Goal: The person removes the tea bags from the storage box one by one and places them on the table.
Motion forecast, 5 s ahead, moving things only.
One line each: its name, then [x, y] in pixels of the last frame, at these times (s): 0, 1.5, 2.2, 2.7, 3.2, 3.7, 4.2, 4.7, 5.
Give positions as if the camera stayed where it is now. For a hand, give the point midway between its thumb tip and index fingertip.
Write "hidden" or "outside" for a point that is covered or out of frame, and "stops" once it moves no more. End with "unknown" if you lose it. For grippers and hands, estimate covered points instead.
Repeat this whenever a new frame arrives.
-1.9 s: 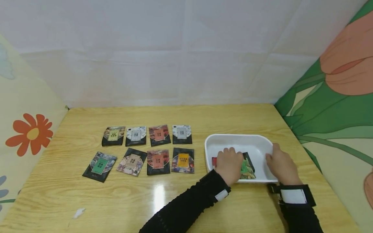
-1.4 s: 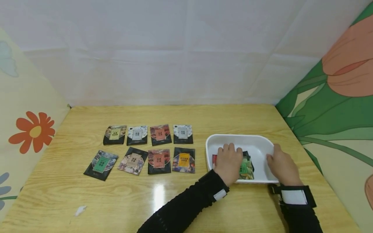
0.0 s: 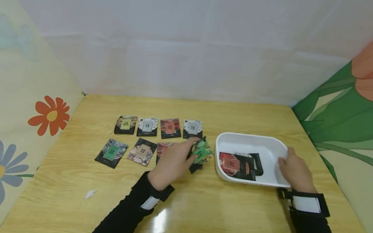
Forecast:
green and black tea bag: [200, 154] [92, 191] stops
crimson and black tea bag: [233, 164] [233, 164] [233, 164] [233, 164] [233, 164] [242, 167] stops
left hand: [206, 147] [95, 189] [101, 187] [173, 184] [228, 180] [250, 165] [250, 167] [248, 160] [248, 162]

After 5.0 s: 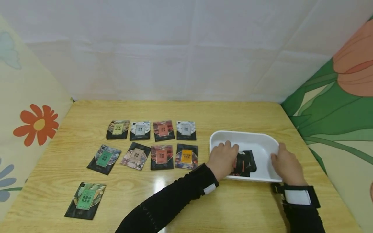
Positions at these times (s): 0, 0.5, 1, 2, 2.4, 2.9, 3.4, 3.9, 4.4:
crimson and black tea bag: [236, 164] [235, 160] [232, 151] [178, 166] [140, 193] [135, 202] [132, 205] [128, 200] [128, 200]
orange-red and black tea bag: [245, 165] [245, 165] [245, 165] [245, 165] [245, 165] [245, 165] [245, 165] [245, 165] [234, 164]
left hand: [241, 159] [243, 157] [241, 155] [185, 163] [152, 187] [148, 195] [150, 197] [177, 175] [236, 167]

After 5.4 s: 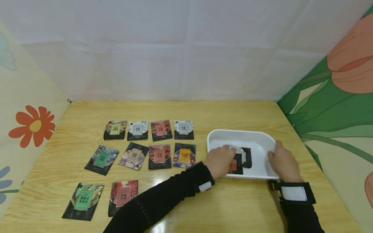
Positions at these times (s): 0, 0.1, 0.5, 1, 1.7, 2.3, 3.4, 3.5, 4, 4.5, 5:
orange-red and black tea bag: [233, 164] [234, 165] [233, 162] [185, 168] [159, 192] [154, 189] [152, 183] stops
left hand: [239, 161] [241, 163] [239, 158] [199, 164] [173, 181] [168, 179] [212, 180] [224, 178] [250, 160] [250, 153] [252, 156]

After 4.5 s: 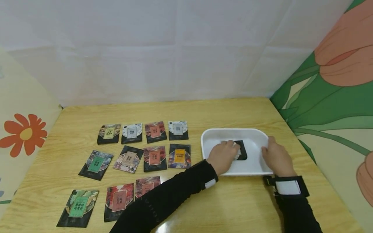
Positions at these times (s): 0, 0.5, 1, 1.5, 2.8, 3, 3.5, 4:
white and black tea bag: [238, 150] [236, 151] [241, 157] [232, 167] [183, 188] [181, 188] [180, 189] hidden
left hand: [244, 151] [247, 153] [246, 156] [235, 166] [193, 193] [192, 195] [192, 197] unknown

